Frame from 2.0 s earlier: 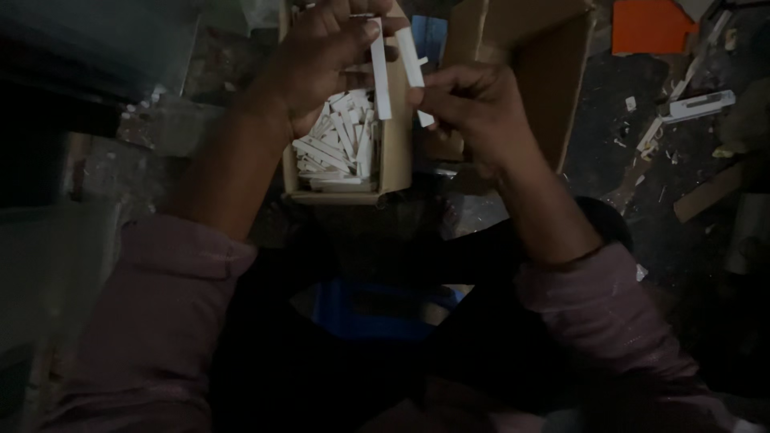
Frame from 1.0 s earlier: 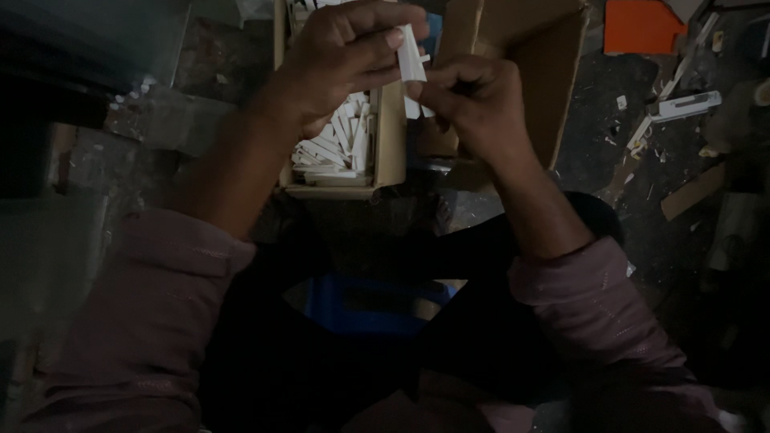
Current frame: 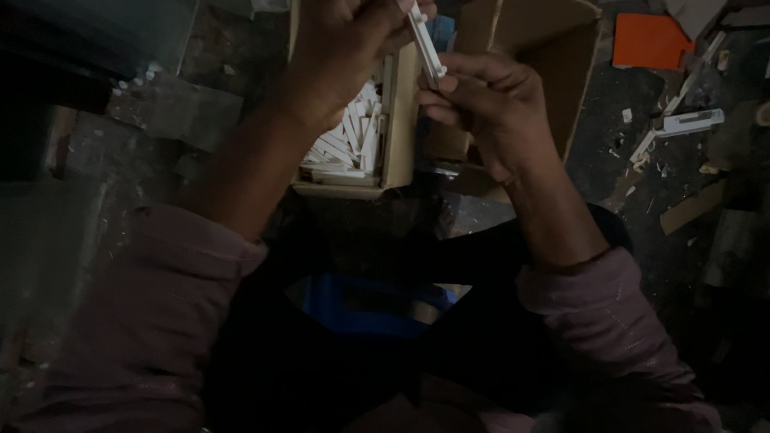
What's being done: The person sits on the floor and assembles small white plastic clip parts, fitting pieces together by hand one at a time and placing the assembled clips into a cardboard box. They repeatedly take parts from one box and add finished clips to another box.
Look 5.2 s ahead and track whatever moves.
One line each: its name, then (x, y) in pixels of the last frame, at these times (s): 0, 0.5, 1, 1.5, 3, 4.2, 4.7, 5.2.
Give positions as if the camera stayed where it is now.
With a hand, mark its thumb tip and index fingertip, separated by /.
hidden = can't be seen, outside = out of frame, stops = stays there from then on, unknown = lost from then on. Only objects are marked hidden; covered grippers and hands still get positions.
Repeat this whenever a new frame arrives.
white plastic clip housing: (425, 43) (436, 33) (452, 45) (521, 77) hidden hidden hidden hidden
white plastic clip insert with peg: (431, 43) (438, 34) (455, 45) (523, 77) hidden hidden hidden hidden
right hand: (453, 78)/(440, 59) (453, 73)/(450, 60) (469, 62)/(469, 54) (559, 71)/(565, 68) (489, 94)/(498, 75) (473, 106)/(478, 79) (449, 106)/(465, 78) (437, 118)/(441, 87)

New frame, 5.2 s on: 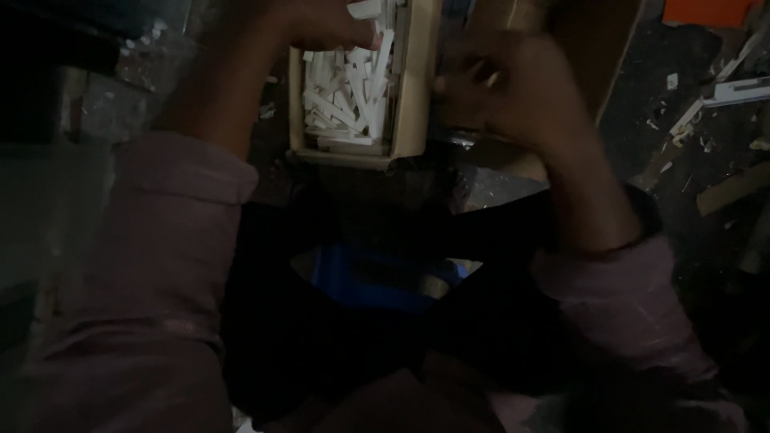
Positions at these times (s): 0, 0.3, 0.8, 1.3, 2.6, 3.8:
white plastic clip housing: (365, 10) outside outside outside (447, 5) outside
white plastic clip insert with peg: (383, 63) (402, 62) (469, 12) outside (455, 9) outside
left hand: (371, 41)/outside (388, 35)/outside outside outside outside outside
right hand: (444, 85)/(449, 51) (405, 81)/(412, 45) (464, 18)/(458, 1) (449, 12)/(441, 8) (459, 16)/outside outside

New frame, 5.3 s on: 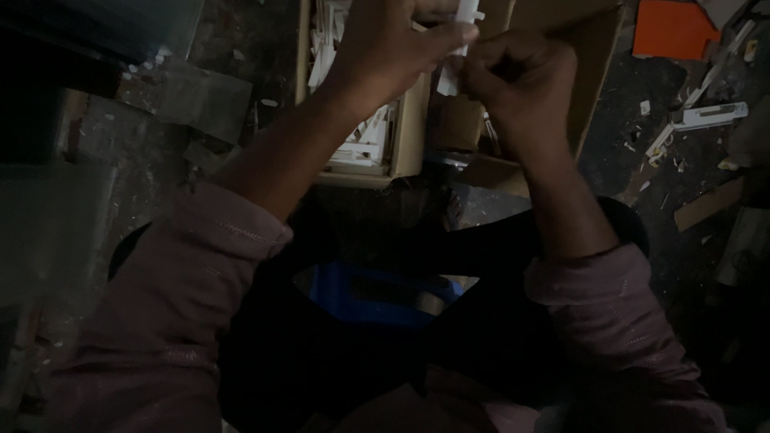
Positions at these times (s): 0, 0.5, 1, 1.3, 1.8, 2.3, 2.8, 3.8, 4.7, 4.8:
white plastic clip housing: (455, 51) (462, 30) (528, 62) hidden hidden hidden hidden hidden hidden hidden
white plastic clip insert with peg: (464, 36) (464, 32) (530, 63) hidden hidden hidden hidden hidden hidden hidden
left hand: (461, 32)/(452, 13) outside/(443, 14) unknown
right hand: (462, 56)/(467, 65) (469, 56)/(465, 27) (567, 69)/(568, 57) (572, 68)/(576, 62) (534, 81)/(551, 71) (517, 86)/(524, 67) (508, 85)/(514, 63) (480, 97)/(492, 66) (454, 96)/(467, 80) (453, 97)/(468, 76)

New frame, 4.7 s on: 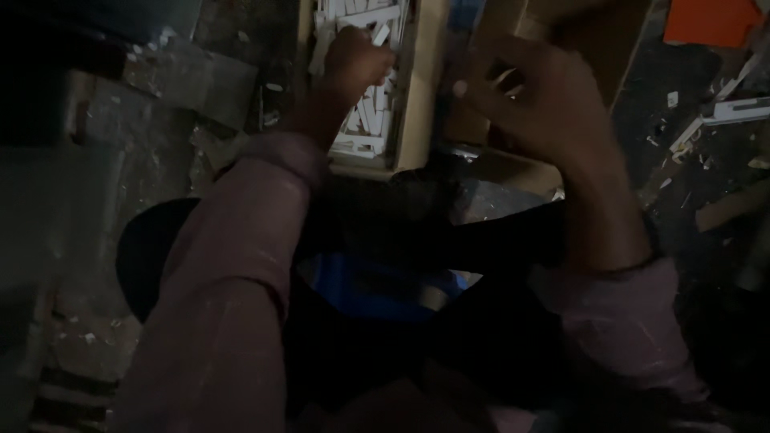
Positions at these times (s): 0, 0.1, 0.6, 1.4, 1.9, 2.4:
white plastic clip housing: hidden hidden (375, 9) (406, 35) (408, 46) (430, 50)
white plastic clip insert with peg: (380, 36) (382, 44) outside (438, 50) (440, 56) (448, 56)
left hand: (398, 51)/(385, 55) (390, 61)/(375, 67) (407, 54)/(390, 54) (418, 32)/(421, 7) (432, 44)/(431, 5) (430, 39)/(438, 3)
right hand: (462, 88)/(477, 69) (460, 89)/(479, 64) (465, 33)/outside (450, 55)/(442, 33) (451, 59)/(440, 46) (456, 58)/(448, 41)

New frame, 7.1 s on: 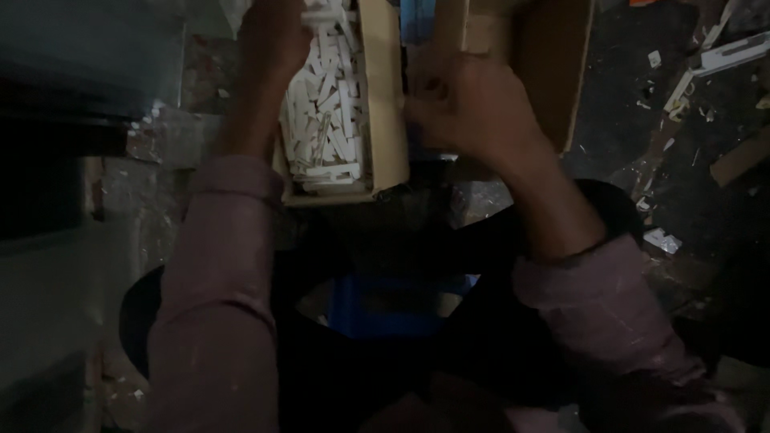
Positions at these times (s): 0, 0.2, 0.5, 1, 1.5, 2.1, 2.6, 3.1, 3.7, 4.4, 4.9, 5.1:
white plastic clip housing: hidden hidden (304, 49) (337, 57) (354, 57) (362, 72) (363, 71) (379, 84) (390, 55) (385, 59) (494, 69) (529, 72)
white plastic clip insert with peg: hidden hidden (365, 81) (380, 68) (383, 71) (381, 76) (384, 74) (388, 86) (398, 54) (391, 59) (496, 69) (529, 72)
right hand: (407, 105)/(417, 74) (405, 72)/(411, 57) (371, 102)/(385, 73) (386, 91)/(376, 65) (386, 92)/(377, 61) (385, 94)/(375, 60) (389, 91)/(377, 60) (391, 98)/(382, 73) (415, 61)/(413, 33) (437, 42)/(426, 22) (539, 27)/(547, 11) (567, 35)/(571, 26)

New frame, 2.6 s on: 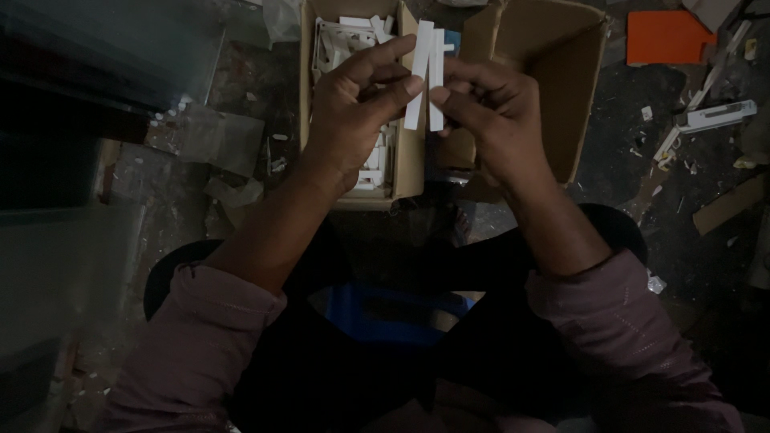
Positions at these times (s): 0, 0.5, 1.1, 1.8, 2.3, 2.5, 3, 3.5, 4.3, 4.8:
white plastic clip housing: (419, 75) (432, 87) (446, 63) (442, 65) (524, 92) (550, 101) hidden hidden hidden hidden
white plastic clip insert with peg: (437, 79) (439, 90) (453, 63) (448, 66) (525, 93) (550, 101) hidden hidden hidden hidden
left hand: (415, 86)/(413, 43) (425, 100)/(432, 54) (429, 104)/(431, 50) (417, 95)/(421, 60) (382, 69)/(368, 63) (366, 96)/(356, 75) (364, 157)/(361, 158) unknown
right hand: (439, 94)/(433, 67) (440, 101)/(435, 78) (467, 70)/(468, 47) (493, 54)/(485, 37) (571, 58)/(579, 45) (586, 72)/(591, 64) (501, 109)/(508, 83) (493, 111)/(499, 87) (482, 121)/(491, 90) (473, 123)/(487, 91)

